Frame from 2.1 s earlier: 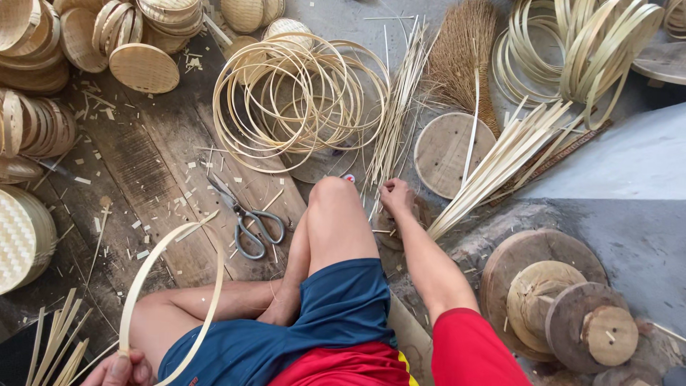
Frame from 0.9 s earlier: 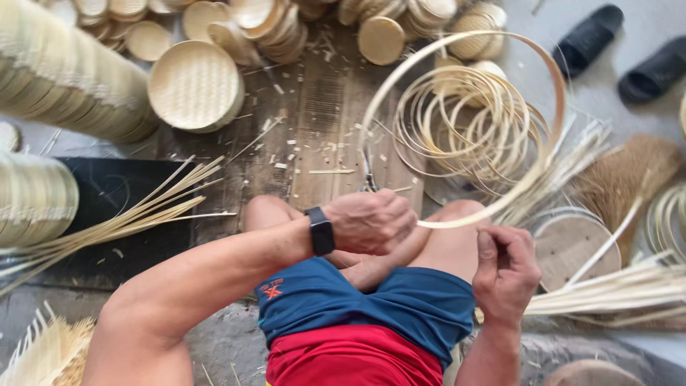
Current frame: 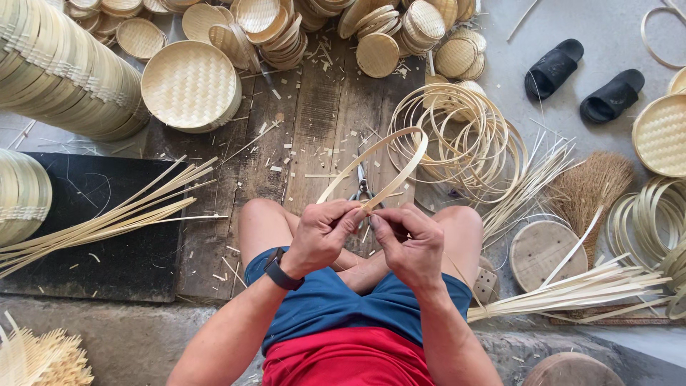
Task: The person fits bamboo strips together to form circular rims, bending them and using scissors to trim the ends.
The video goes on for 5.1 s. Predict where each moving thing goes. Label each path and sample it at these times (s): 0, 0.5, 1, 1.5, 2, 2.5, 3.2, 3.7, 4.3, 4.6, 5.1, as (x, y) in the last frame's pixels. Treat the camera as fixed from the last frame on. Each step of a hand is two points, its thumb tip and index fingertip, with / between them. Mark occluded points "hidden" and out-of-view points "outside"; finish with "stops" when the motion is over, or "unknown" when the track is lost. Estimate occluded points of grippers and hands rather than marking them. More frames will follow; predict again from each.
bamboo rim strip: (377, 172) (410, 219) (345, 204) (409, 235) (334, 197) (404, 259) (358, 199) (317, 191) (383, 223) (393, 265) (296, 239)
thin bamboo binding strip: (370, 218) (434, 258) (351, 188) (412, 213) (328, 194) (389, 238) (319, 125) (259, 218) (329, 224) (361, 226) (317, 226)
left hand: (360, 215)/(368, 208) (368, 241)/(376, 247) (353, 225)/(353, 226) (372, 254)/(375, 262) (343, 238)/(344, 236) (360, 279)/(366, 286) (324, 245)/(332, 249) (325, 231)/(338, 220) (343, 224)/(336, 209) (317, 223)/(329, 223) (327, 218)/(331, 217)
right hand: (375, 218)/(376, 214) (369, 205)/(369, 205) (356, 209)/(358, 205) (378, 201)/(374, 210) (349, 235)/(348, 230) (337, 229)/(335, 234) (350, 221)/(348, 231) (336, 243)/(340, 223) (338, 211)/(325, 213) (342, 218)/(344, 216) (340, 228)/(343, 226)

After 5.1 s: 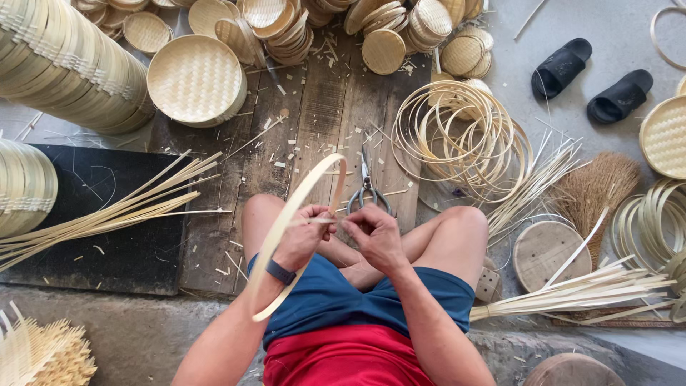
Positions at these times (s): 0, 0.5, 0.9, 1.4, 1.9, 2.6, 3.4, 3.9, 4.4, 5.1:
bamboo rim strip: (298, 234) (306, 249) (319, 200) (340, 191) (335, 162) (349, 208) (381, 275) (360, 258) (433, 135) (398, 123)
bamboo rim strip: hidden hidden hidden hidden hidden hidden hidden hidden (115, 230) (247, 217)
thin bamboo binding strip: (319, 221) (267, 230) (220, 237) (331, 234) (320, 244) (341, 197) (392, 177) hidden hidden (394, 184)
left hand: (328, 213)/(333, 212) (335, 205)/(340, 217) (260, 169)/(254, 169) (308, 206)/(308, 195) (301, 197)/(300, 186) (318, 202)/(325, 200) (339, 185)/(351, 221) (326, 201)/(328, 228) (197, 211)/(203, 214) (186, 222)/(188, 223)
right hand: (342, 223)/(345, 221) (348, 217)/(351, 218) (411, 198)/(397, 199) (323, 209)/(319, 225) (326, 279)/(347, 284) (384, 209)/(371, 196) (345, 224)/(346, 212) (367, 195)/(372, 193) (437, 183)/(435, 185) (426, 189)/(421, 188)

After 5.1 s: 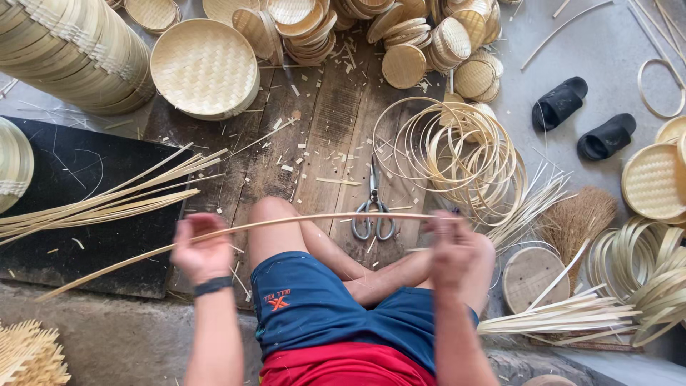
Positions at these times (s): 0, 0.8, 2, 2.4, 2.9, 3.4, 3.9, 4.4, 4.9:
bamboo rim strip: (252, 225) (273, 272) (297, 260) (313, 198) (303, 196) (307, 197) (314, 207) (323, 218) (326, 197)
thin bamboo binding strip: (407, 208) (326, 194) (369, 213) (356, 242) (339, 251) (335, 236) (329, 239) (296, 219) (292, 208)
left hand: (181, 221)/(184, 222) (165, 217)/(177, 199) (297, 256)/(289, 270) (276, 238)/(288, 244) (277, 239)/(290, 240) (279, 240)/(292, 241) (288, 246)/(295, 255) (301, 253)/(311, 250) (304, 231)/(311, 239)
right hand: (440, 217)/(435, 216) (338, 207)/(337, 187) (304, 270)/(296, 257) (353, 250)/(348, 243) (361, 255)/(357, 266) (380, 252)/(370, 262) (347, 241)/(355, 243) (331, 225)/(338, 210) (336, 270)/(338, 272)

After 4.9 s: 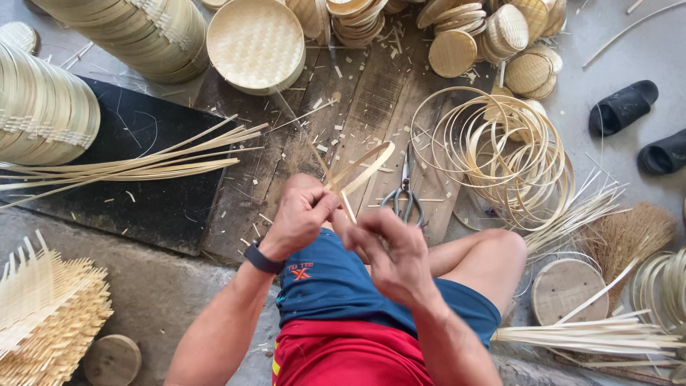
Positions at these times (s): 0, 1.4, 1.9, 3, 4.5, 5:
bamboo rim strip: (359, 169) (429, 230) (366, 165) (360, 172) (304, 223) (339, 174)
thin bamboo binding strip: (327, 172) (326, 173) (366, 220) (368, 205) hidden (306, 204)
left hand: (335, 199)/(340, 209) (380, 253)/(389, 252) (349, 204)/(353, 210) (326, 206)/(320, 190) (298, 174)/(296, 186) (296, 189)/(300, 173)
right hand: (363, 236)/(364, 238) (359, 193)/(356, 205) (374, 241)/(367, 236) (326, 203)/(315, 199) (344, 196)/(345, 180) (302, 192)/(308, 210)

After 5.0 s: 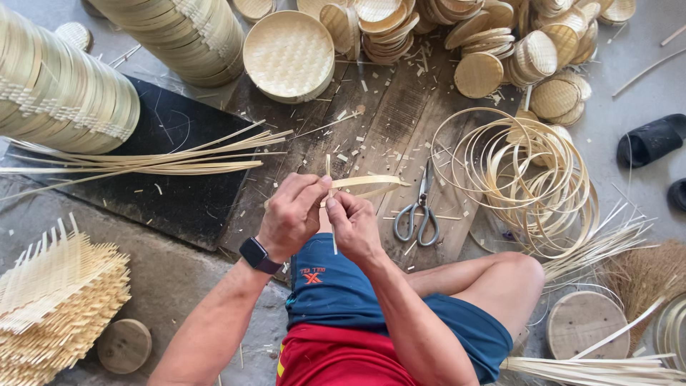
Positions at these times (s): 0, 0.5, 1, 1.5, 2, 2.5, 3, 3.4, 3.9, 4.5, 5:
bamboo rim strip: (364, 183) (351, 168) (357, 163) (346, 173) (377, 174) (343, 176) (365, 219) (405, 286) (408, 296) (388, 246) (392, 245)
thin bamboo binding strip: (331, 209) (356, 203) (399, 200) (426, 187) (441, 198) (408, 189) (377, 181) (354, 174) stops
metal scissors: (421, 205) (425, 205) (417, 222) (388, 254) (384, 254) (392, 245) (410, 200) stops
left hand: (323, 194)/(329, 179) (310, 171)/(316, 156) (325, 159)/(340, 161) (355, 183)/(359, 173) (363, 195)/(364, 180) (331, 180)/(332, 172) (337, 178)/(340, 189) (376, 201)/(389, 223) (375, 180)/(372, 224) (357, 182)/(349, 203) (367, 178)/(360, 196)
right hand: (327, 197)/(331, 216) (417, 210)/(420, 217) (402, 237)/(406, 231) (371, 270)/(386, 261) (368, 270)/(386, 266) (376, 261)/(399, 268) (448, 205)/(452, 202) (382, 231)/(387, 211) (385, 227)/(385, 219) (464, 206)/(448, 219) (473, 214)/(453, 225)

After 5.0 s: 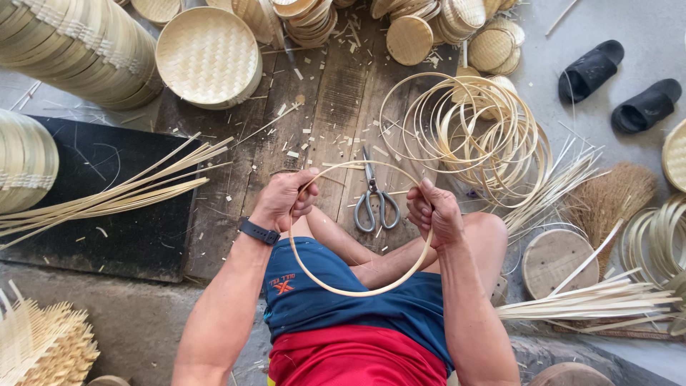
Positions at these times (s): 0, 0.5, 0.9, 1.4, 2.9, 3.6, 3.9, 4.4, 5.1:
bamboo rim strip: (361, 227) (472, 134) stops
bamboo rim strip: hidden hidden (82, 208) (86, 205) (305, 227) (240, 244) (240, 244) (237, 246) (286, 172)
thin bamboo binding strip: (300, 172) (300, 172) (282, 157) (275, 151) (588, 222) (179, 301) (181, 300) (191, 309) (244, 229)
left hand: (313, 170)/(310, 189) (242, 171)/(246, 175) (186, 186)/(197, 199) (179, 183)/(191, 193) (78, 248)/(95, 224) (254, 196)/(252, 217) (273, 204)/(272, 216) (275, 219)/(277, 235) (267, 216)/(281, 216)
right hand: (426, 181)/(409, 197) (452, 193)/(443, 191) (313, 180)/(315, 167) (316, 173)/(317, 172) (538, 191)/(557, 183) (296, 213)/(261, 214) (293, 216)/(265, 213) (296, 222)/(274, 214) (314, 222)/(313, 221)

